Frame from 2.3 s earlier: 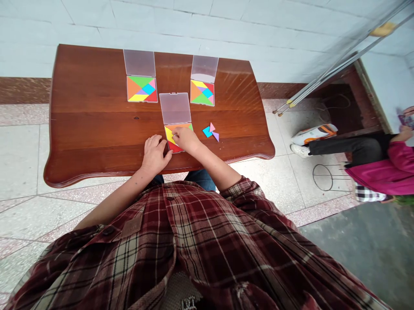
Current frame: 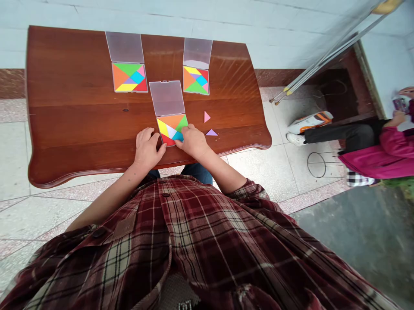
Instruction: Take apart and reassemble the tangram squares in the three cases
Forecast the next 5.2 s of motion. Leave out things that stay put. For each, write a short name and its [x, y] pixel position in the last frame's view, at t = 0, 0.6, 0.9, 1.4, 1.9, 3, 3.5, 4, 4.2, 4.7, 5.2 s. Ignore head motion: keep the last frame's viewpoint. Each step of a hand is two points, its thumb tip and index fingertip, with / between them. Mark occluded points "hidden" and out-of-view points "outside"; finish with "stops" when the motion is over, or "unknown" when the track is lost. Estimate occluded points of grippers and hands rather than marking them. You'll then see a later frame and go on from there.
small pink triangle tangram piece: [206, 117] [206, 117] [206, 117] [206, 117] [206, 116] [200, 119] [197, 120] [175, 126] [173, 126] [171, 130] [172, 132]
right hand: [177, 141]/[182, 134] [181, 136]/[183, 133] [180, 136]/[175, 132] [184, 134]/[177, 128] [205, 119]/[208, 115] [202, 119]/[202, 119] [199, 120]/[200, 123] [178, 128]/[178, 129] [176, 130]/[176, 132] [175, 131]/[175, 131] [177, 136]/[174, 131]

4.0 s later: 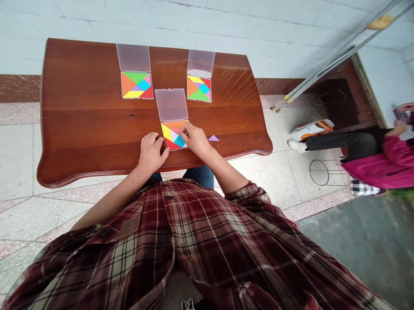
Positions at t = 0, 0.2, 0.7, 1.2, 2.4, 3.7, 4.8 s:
right hand: [182, 133]/[181, 134] [180, 134]/[179, 136] [179, 135]/[178, 135] [180, 141]/[177, 135] [179, 138]/[176, 135] [213, 130]/[208, 127] [190, 143]/[186, 147]

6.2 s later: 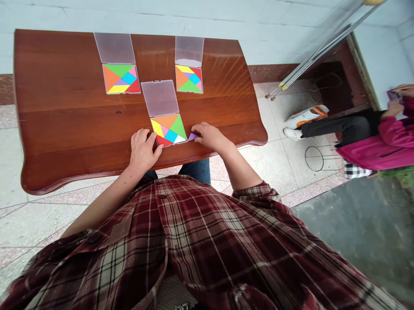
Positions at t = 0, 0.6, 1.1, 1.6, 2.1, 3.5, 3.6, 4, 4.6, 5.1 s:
small purple triangle tangram piece: [192, 137] [193, 139] [197, 156] [196, 154] [197, 148] [179, 141] stops
right hand: [197, 139]/[192, 133] [196, 141]/[193, 137] [198, 139]/[196, 135] [197, 157]/[195, 153] [198, 152]/[198, 148] [180, 141]/[178, 142] [181, 140]/[178, 141] [185, 139]/[180, 141] [198, 133]/[193, 134] [194, 134]/[189, 136]

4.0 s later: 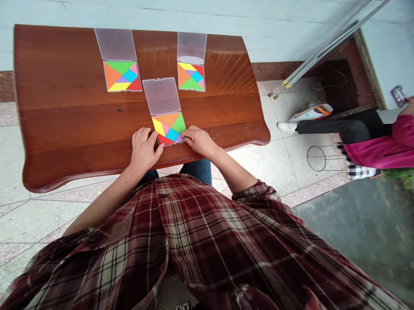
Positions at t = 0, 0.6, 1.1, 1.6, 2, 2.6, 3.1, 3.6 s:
left hand: [163, 145]/[159, 135] [162, 147]/[159, 136] [156, 144]/[153, 134] [149, 142]/[146, 134] [137, 138]/[138, 135] [123, 143]/[126, 142] [127, 143]/[130, 141] [127, 144]/[129, 141]
right hand: [186, 138]/[181, 139] [199, 132]/[195, 132] [195, 133]/[190, 134] [195, 135]/[190, 136] [197, 136]/[192, 137] [199, 135]/[194, 136] stops

